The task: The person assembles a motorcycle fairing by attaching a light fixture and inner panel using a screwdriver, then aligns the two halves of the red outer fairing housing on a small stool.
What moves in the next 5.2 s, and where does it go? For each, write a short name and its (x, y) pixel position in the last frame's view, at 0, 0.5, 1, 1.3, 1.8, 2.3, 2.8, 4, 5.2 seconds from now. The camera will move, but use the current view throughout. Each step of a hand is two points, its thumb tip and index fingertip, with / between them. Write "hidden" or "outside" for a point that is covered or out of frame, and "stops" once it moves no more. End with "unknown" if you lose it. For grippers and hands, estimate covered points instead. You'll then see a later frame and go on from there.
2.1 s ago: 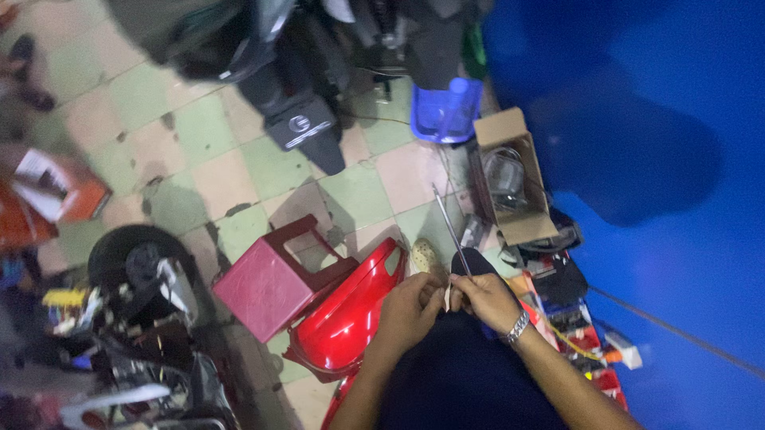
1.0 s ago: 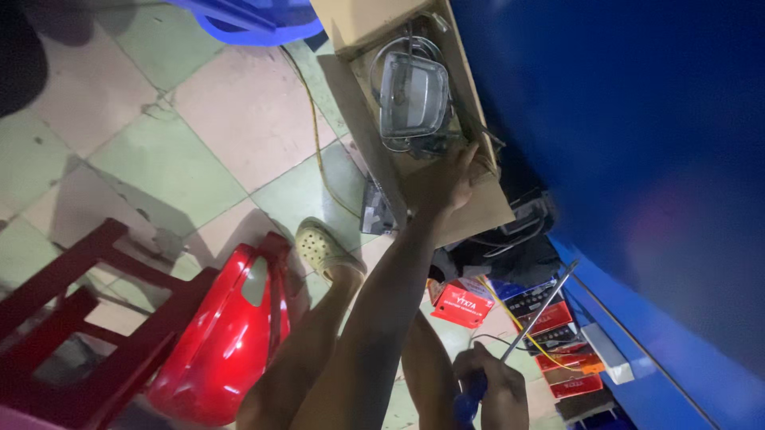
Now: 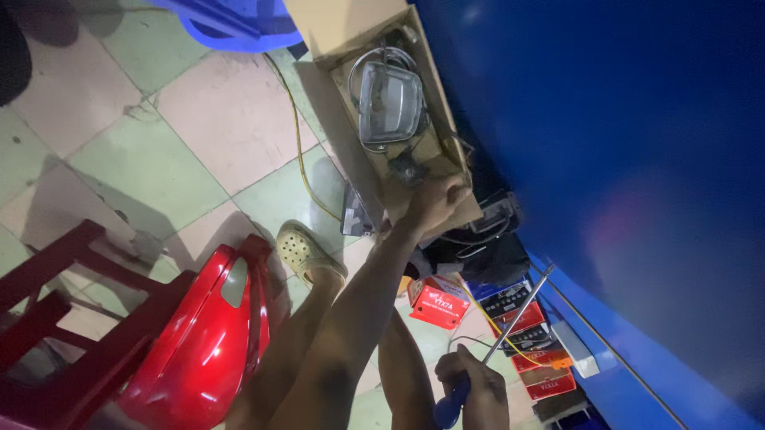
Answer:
blue-handled screwdriver: (493, 350) (515, 360) outside hidden hidden hidden outside outside outside
grey light fixture with wire: (409, 171) (432, 318) outside hidden hidden hidden outside outside outside
dark red plastic stool: (66, 340) (66, 340) (66, 340) (66, 340) (66, 340) (66, 340) (66, 340) (85, 333) hidden
left hand: (468, 192)/(464, 192) (335, 277)/(361, 273) outside outside outside unknown
right hand: (463, 351)/(445, 368) (503, 353)/(457, 342) outside unknown

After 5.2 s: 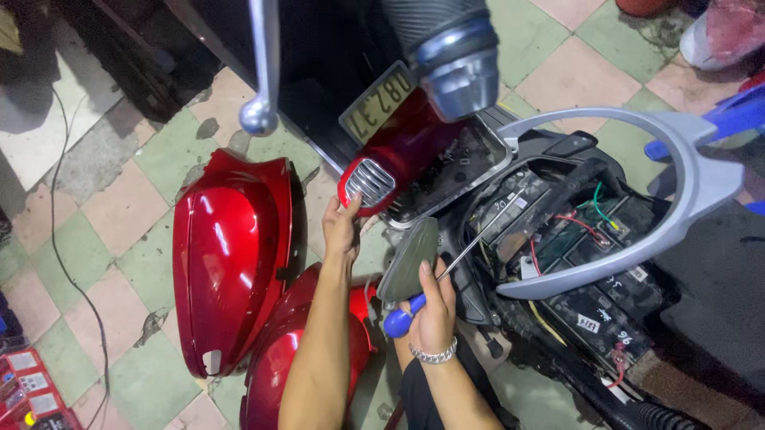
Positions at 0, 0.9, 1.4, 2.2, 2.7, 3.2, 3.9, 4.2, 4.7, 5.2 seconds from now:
blue-handled screwdriver: (452, 265) (418, 263) (297, 408) (327, 355) (319, 326) (279, 349) outside (255, 395) (257, 286) (328, 354)
grey light fixture with wire: (409, 262) (374, 285) outside (322, 377) (313, 346) (292, 374) outside (258, 428) (255, 324) (320, 395)
red side fairing panel: (299, 352) (299, 352) (299, 352) (319, 366) (298, 397) (257, 416) outside outside stops
red side fairing panel: (233, 260) (233, 260) (233, 260) (233, 260) (233, 260) (233, 260) (233, 260) (233, 260) (230, 262) (165, 397)
red cover with chrome grille: (397, 155) (508, 210) stops
left hand: (356, 198)/(353, 191) (359, 322)/(366, 320) outside (313, 425)/(340, 413) outside outside outside (171, 365)/(147, 368) (205, 322)/(211, 312) outside/(220, 422)
right hand: (429, 265)/(419, 250) (389, 289)/(380, 273) outside/(291, 429) (322, 365)/(325, 371) (309, 335)/(310, 337) (287, 363)/(288, 364) outside (252, 409)/(261, 413) (258, 309)/(267, 312) (329, 385)/(297, 357)

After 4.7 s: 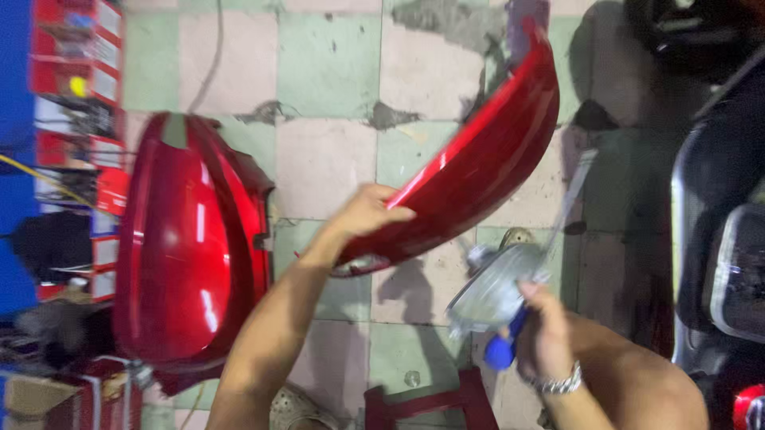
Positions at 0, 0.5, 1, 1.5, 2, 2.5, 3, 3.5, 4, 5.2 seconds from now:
blue-handled screwdriver: (544, 257) outside outside outside outside outside outside outside outside outside
grey light fixture with wire: (496, 287) outside outside outside outside outside outside outside outside outside
red side fairing panel: (466, 167) (591, 409) (547, 395) outside outside outside outside outside (487, 418) outside
left hand: (409, 213)/(412, 203) outside outside outside outside outside outside outside outside outside
right hand: (531, 285)/(519, 288) outside outside outside outside outside outside outside outside outside

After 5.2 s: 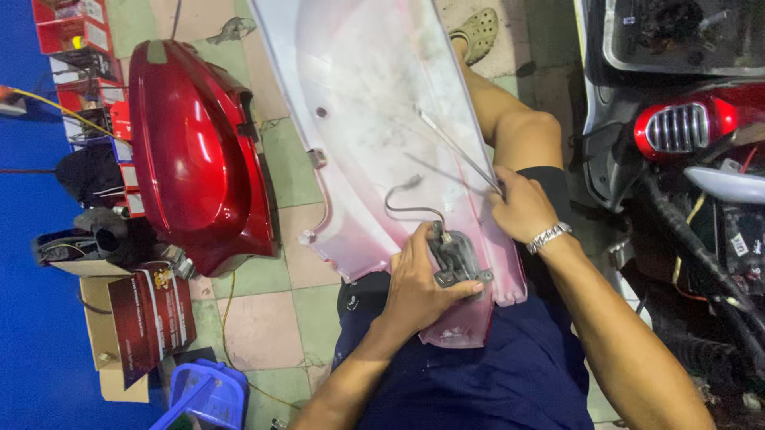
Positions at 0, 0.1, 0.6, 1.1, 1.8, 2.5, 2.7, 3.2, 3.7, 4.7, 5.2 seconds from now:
blue-handled screwdriver: (491, 182) (492, 189) (494, 180) (467, 215) (456, 220) (446, 215) (449, 222) (446, 217) (482, 243) (497, 200) (484, 209)
grey light fixture with wire: (454, 258) (455, 259) (453, 259) (456, 270) (447, 272) (450, 266) (451, 269) (447, 269) (469, 301) (458, 234) (453, 253)
red side fairing panel: (394, 143) (402, 139) (404, 133) (416, 151) (417, 152) (408, 158) (412, 158) (410, 154) (484, 144) (442, 45) outside
left hand: (479, 290)/(437, 226) (480, 293)/(433, 225) (478, 299)/(433, 227) (478, 305)/(436, 236) (421, 266)/(425, 247) (426, 292)/(428, 281) (430, 290)/(430, 279) (409, 291)/(426, 277) (440, 322)/(458, 314) (539, 152)/(530, 139) outside
right hand: (489, 191)/(489, 167) (499, 198)/(502, 178) (476, 195)/(466, 190) (466, 238)/(462, 233) (441, 254)/(453, 227) (439, 268)/(451, 225) (438, 265)/(452, 226) (438, 265)/(452, 224) (465, 289)/(482, 245) (467, 238)/(481, 207) (518, 190)/(535, 167)

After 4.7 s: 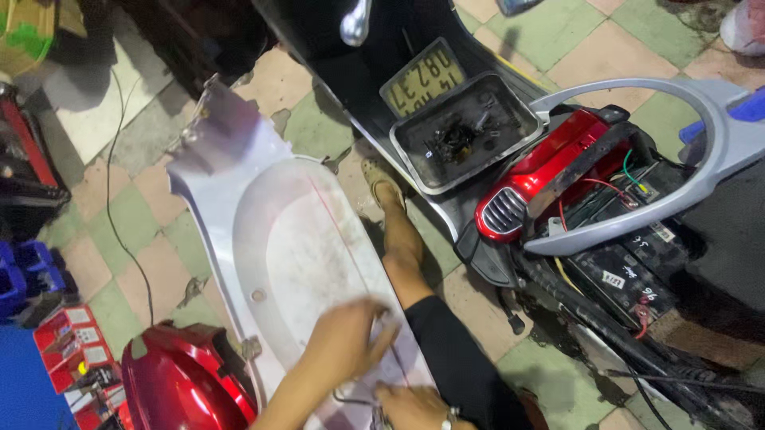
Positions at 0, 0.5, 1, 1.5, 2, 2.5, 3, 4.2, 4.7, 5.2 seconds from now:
blue-handled screwdriver: (400, 364) (389, 384) (377, 406) outside (359, 417) (359, 418) (361, 429) (424, 379) (514, 419) outside
grey light fixture with wire: (380, 419) outside outside outside outside outside outside outside outside outside
red side fairing panel: (299, 275) (270, 223) (279, 226) (252, 327) (261, 312) (262, 313) (263, 316) (297, 399) (314, 395) (310, 399)
small screw: hidden hidden hidden hidden (266, 370) (267, 373) (270, 382) (303, 335) (378, 421) outside
left hand: (389, 329)/(384, 316) (443, 135)/(440, 132) (412, 130)/(407, 126) (240, 352)/(245, 347) (259, 370)/(273, 358) (260, 372)/(274, 365) (261, 375)/(277, 372) outside outside outside
right hand: (388, 421)/(392, 377) (409, 350)/(419, 314) (377, 393)/(395, 346) outside outside/(374, 429) outside outside (476, 412)/(468, 391) outside/(571, 413) outside

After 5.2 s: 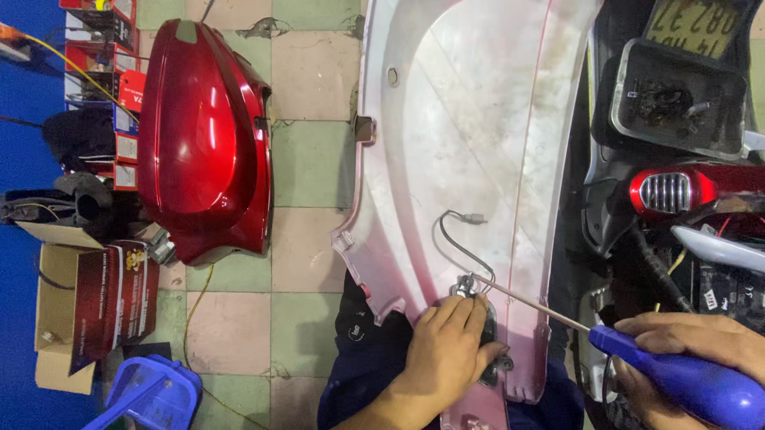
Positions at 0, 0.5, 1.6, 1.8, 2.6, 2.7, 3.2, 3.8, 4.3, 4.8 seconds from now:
blue-handled screwdriver: (586, 330) (566, 325) (518, 329) (505, 321) (502, 307) (498, 303) (493, 307) (501, 313) (498, 321) (493, 315)
small screw: (472, 276) (461, 280) (451, 287) (450, 290) (457, 306) (457, 307) (455, 309) (456, 317) (460, 315) (455, 320)
right hand: (618, 361)/(652, 333) (586, 358)/(613, 322) (552, 369)/(512, 320) (492, 348)/(497, 311) (488, 326)/(504, 299) (481, 317)/(505, 280) (495, 330)/(484, 288) (506, 321)/(518, 270) (507, 347)/(494, 308) (482, 332)/(494, 305)

